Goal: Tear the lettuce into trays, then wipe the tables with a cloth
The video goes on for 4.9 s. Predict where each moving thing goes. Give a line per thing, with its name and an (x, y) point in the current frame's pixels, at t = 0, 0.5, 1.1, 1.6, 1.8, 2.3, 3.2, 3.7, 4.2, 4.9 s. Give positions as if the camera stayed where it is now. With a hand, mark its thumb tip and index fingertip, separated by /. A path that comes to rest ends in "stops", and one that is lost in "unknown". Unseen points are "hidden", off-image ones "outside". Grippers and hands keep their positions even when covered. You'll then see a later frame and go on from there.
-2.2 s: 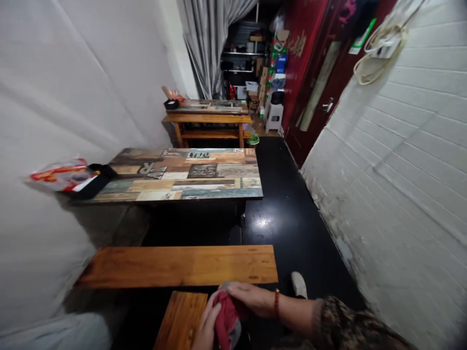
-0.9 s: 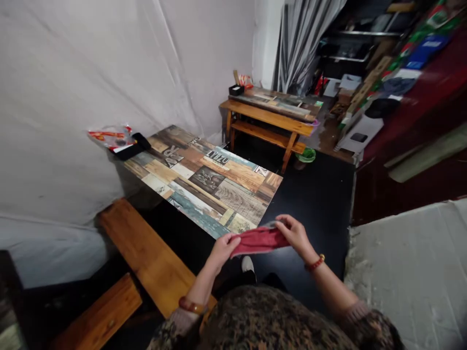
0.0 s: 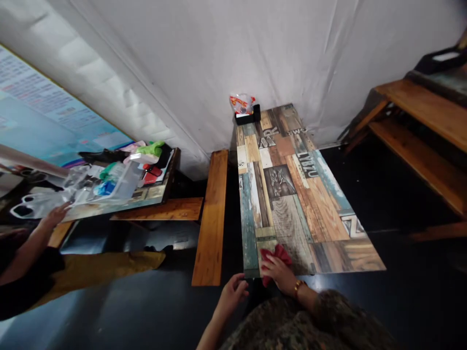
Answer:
red and grey cloth: (276, 259) (277, 222) (275, 208) (251, 207) (267, 186) (262, 206) (276, 224) (288, 233) (318, 251) (338, 223)
left hand: (248, 280)/(246, 276) (243, 247)/(238, 244) (244, 227)/(240, 227) (244, 228)/(243, 231) (244, 227)/(243, 231) (243, 226)/(243, 232) (244, 222)/(243, 228) (255, 237)/(247, 230) (314, 263)/(307, 248) unknown
right hand: (268, 275)/(260, 274) (282, 231)/(277, 216) (271, 222)/(261, 216) (247, 223)/(241, 215) (263, 199)/(257, 193) (259, 223)/(251, 214) (283, 220)/(273, 216) (291, 257)/(284, 243) (326, 255)/(320, 238) outside

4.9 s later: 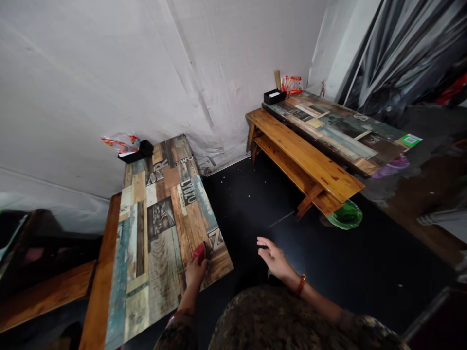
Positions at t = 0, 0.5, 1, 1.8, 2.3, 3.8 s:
red and grey cloth: (183, 262) (205, 239) (187, 202) (165, 155) (172, 170) (153, 154)
right hand: (260, 250)/(257, 239) (257, 213)/(255, 208) (206, 172)/(207, 173) (171, 156)/(166, 157) (176, 170)/(169, 168) (148, 153)/(151, 155)

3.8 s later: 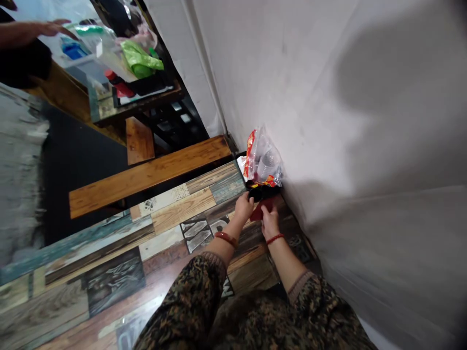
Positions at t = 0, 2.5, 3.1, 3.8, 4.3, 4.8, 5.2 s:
red and grey cloth: (262, 210) (274, 219) (272, 224) (214, 221) (168, 316) outside (179, 336)
black napkin holder with bag of cups: (260, 172) (240, 206) (264, 179) stops
left hand: (253, 198)/(253, 193) (225, 233)/(222, 216) unknown
right hand: (263, 205)/(266, 199) (280, 228)/(275, 219) (284, 233)/(276, 223) (222, 224)/(214, 220) (180, 311)/(170, 316) outside (187, 335)/(179, 340)

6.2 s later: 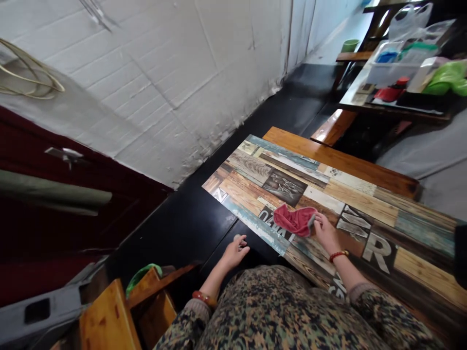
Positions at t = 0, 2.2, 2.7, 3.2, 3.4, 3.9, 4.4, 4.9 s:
red and grey cloth: (295, 220) (257, 198) (243, 173) (207, 148) (193, 139) (200, 99) (217, 68) (244, 49)
right hand: (314, 221)/(313, 213) (260, 209)/(257, 204) (248, 181)/(249, 180) unknown

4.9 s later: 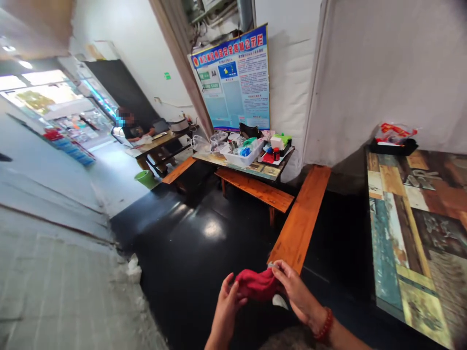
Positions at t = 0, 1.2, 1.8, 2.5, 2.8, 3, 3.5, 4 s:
red and grey cloth: (258, 285) (238, 174) (268, 163) (257, 162) stops
left hand: (239, 279)/(236, 271) (232, 165)/(237, 169) (235, 149)/(238, 155) (249, 137)/(250, 143) (252, 137)/(253, 142) stops
right hand: (270, 267)/(272, 272) (237, 170)/(239, 169) (263, 163)/(264, 160) (259, 153)/(259, 150) (261, 152)/(261, 151) (259, 152)/(258, 151) (268, 150)/(269, 151) (270, 147)/(276, 144)

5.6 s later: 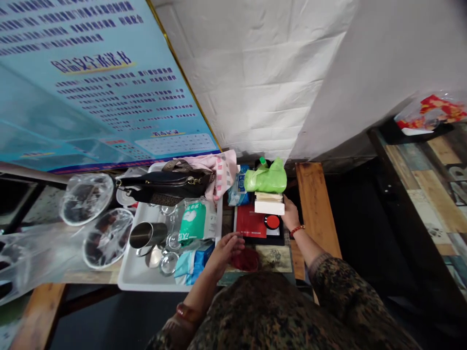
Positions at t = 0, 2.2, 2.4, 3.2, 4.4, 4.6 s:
flat black tray with red booklet: (255, 226) (258, 216) (259, 217) (256, 220) (258, 216) (258, 216)
left hand: (239, 236)/(241, 235) (242, 207)/(234, 197) (244, 237)/(243, 222) (241, 259)/(240, 249) (246, 234)/(244, 221) (246, 233)/(244, 220)

